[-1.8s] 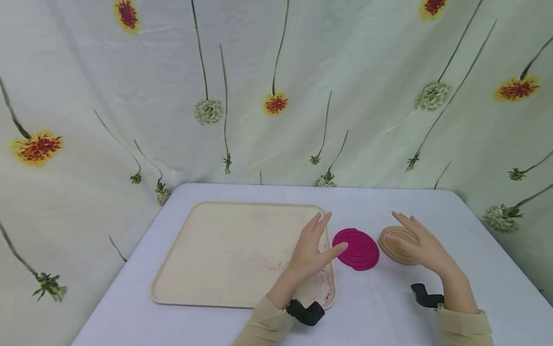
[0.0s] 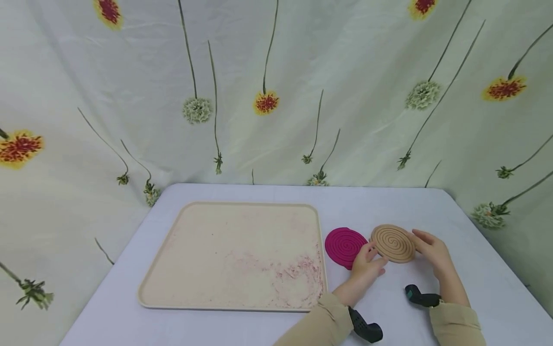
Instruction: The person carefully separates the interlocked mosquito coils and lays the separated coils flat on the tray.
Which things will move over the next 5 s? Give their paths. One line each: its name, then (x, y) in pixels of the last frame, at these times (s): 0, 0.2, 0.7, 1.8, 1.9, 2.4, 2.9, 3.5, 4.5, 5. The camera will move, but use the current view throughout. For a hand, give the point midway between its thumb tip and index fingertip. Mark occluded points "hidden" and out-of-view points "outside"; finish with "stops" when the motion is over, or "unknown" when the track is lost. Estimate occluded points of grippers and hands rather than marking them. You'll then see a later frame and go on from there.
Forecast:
tan spiral mosquito coil: (393, 243) (393, 244) (393, 244) (348, 230) (342, 229) (315, 223) (308, 227) (307, 228) (306, 235) (309, 236)
tan spiral mosquito coil: (395, 243) (394, 244) (395, 244) (350, 230) (344, 229) (317, 224) (310, 228) (309, 228) (308, 235) (311, 236)
left hand: (371, 248) (371, 249) (373, 249) (318, 223) (316, 222) (304, 217) (302, 223) (303, 226) (300, 233) (300, 230)
right hand: (401, 231) (402, 233) (398, 235) (351, 225) (343, 223) (309, 216) (309, 218) (309, 222) (305, 227) (306, 227)

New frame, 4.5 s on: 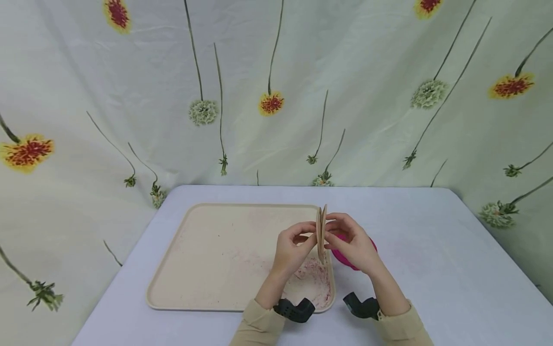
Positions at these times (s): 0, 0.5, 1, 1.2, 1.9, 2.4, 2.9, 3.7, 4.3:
tan spiral mosquito coil: (321, 234) (322, 235) (322, 237) (322, 237) (325, 239) (323, 239) (320, 239) (308, 234) (307, 237)
tan spiral mosquito coil: (322, 234) (324, 235) (324, 237) (324, 237) (327, 239) (326, 239) (328, 238) (337, 234) (337, 243)
left hand: (308, 233) (307, 231) (309, 229) (309, 230) (311, 231) (311, 231) (308, 227) (292, 222) (296, 231)
right hand: (312, 227) (314, 227) (313, 228) (314, 228) (316, 229) (316, 228) (316, 225) (327, 220) (334, 222)

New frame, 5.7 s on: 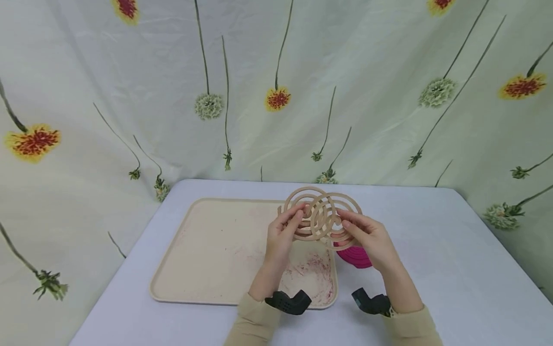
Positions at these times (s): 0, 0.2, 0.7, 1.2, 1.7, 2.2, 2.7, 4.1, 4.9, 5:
tan spiral mosquito coil: (308, 213) (311, 230) (310, 238) (308, 213) (312, 246) (312, 216) (315, 206) (313, 214) (313, 207) (314, 203)
tan spiral mosquito coil: (336, 221) (344, 233) (342, 238) (342, 211) (345, 243) (348, 215) (339, 207) (339, 226) (335, 216) (335, 212)
left hand: (293, 209) (299, 228) (299, 231) (291, 206) (297, 234) (294, 210) (297, 207) (294, 211) (294, 205) (295, 205)
right hand: (329, 218) (336, 227) (333, 232) (335, 207) (336, 237) (336, 212) (335, 209) (332, 225) (335, 213) (335, 210)

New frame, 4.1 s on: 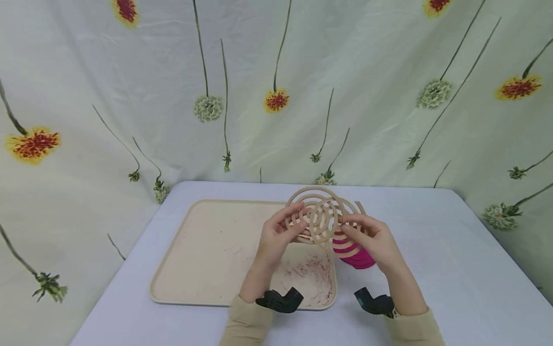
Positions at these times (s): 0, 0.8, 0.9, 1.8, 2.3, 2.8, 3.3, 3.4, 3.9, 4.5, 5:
tan spiral mosquito coil: (312, 215) (311, 208) (313, 204) (309, 220) (313, 204) (312, 224) (310, 217) (309, 214) (307, 205) (305, 227) (308, 219)
tan spiral mosquito coil: (338, 227) (334, 217) (334, 213) (333, 227) (337, 203) (336, 232) (337, 233) (334, 227) (335, 211) (335, 240) (327, 220)
left hand: (293, 212) (292, 206) (294, 206) (290, 220) (293, 207) (296, 224) (293, 212) (291, 209) (291, 212) (291, 229) (291, 215)
right hand: (331, 225) (333, 214) (333, 211) (334, 227) (333, 209) (336, 224) (339, 224) (338, 219) (339, 210) (338, 231) (336, 216)

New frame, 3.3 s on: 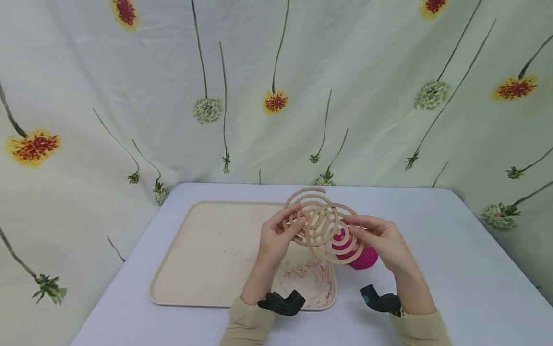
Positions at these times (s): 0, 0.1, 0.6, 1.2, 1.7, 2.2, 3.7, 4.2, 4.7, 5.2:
tan spiral mosquito coil: (309, 217) (308, 214) (306, 206) (304, 228) (307, 220) (305, 219) (294, 214) (288, 213) (275, 210) (267, 213)
tan spiral mosquito coil: (336, 234) (333, 228) (334, 211) (334, 240) (325, 221) (323, 221) (339, 208) (333, 206) (323, 214) (314, 222)
left hand: (292, 213) (289, 210) (290, 213) (290, 229) (290, 215) (287, 215) (274, 212) (267, 212) (253, 210) (246, 218)
right hand: (338, 225) (336, 220) (338, 210) (337, 231) (335, 216) (334, 215) (345, 210) (346, 206) (334, 219) (324, 226)

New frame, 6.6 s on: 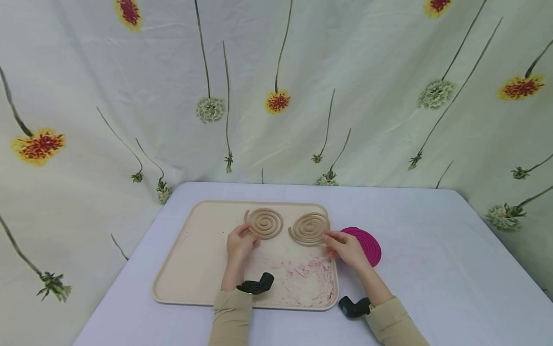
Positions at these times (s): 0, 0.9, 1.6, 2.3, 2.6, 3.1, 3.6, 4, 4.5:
magenta double mosquito coil: (360, 246) (360, 246) (360, 246) (359, 248) (358, 248) (360, 249) (361, 244) (361, 233) (334, 223)
left hand: (243, 229) (269, 217) (326, 236) (341, 245) (341, 244) (341, 244) (336, 243) (327, 235) (304, 224)
right hand: (313, 234) (335, 220) (363, 221) (362, 226) (364, 227) (364, 232) (363, 228) (363, 218) (344, 208)

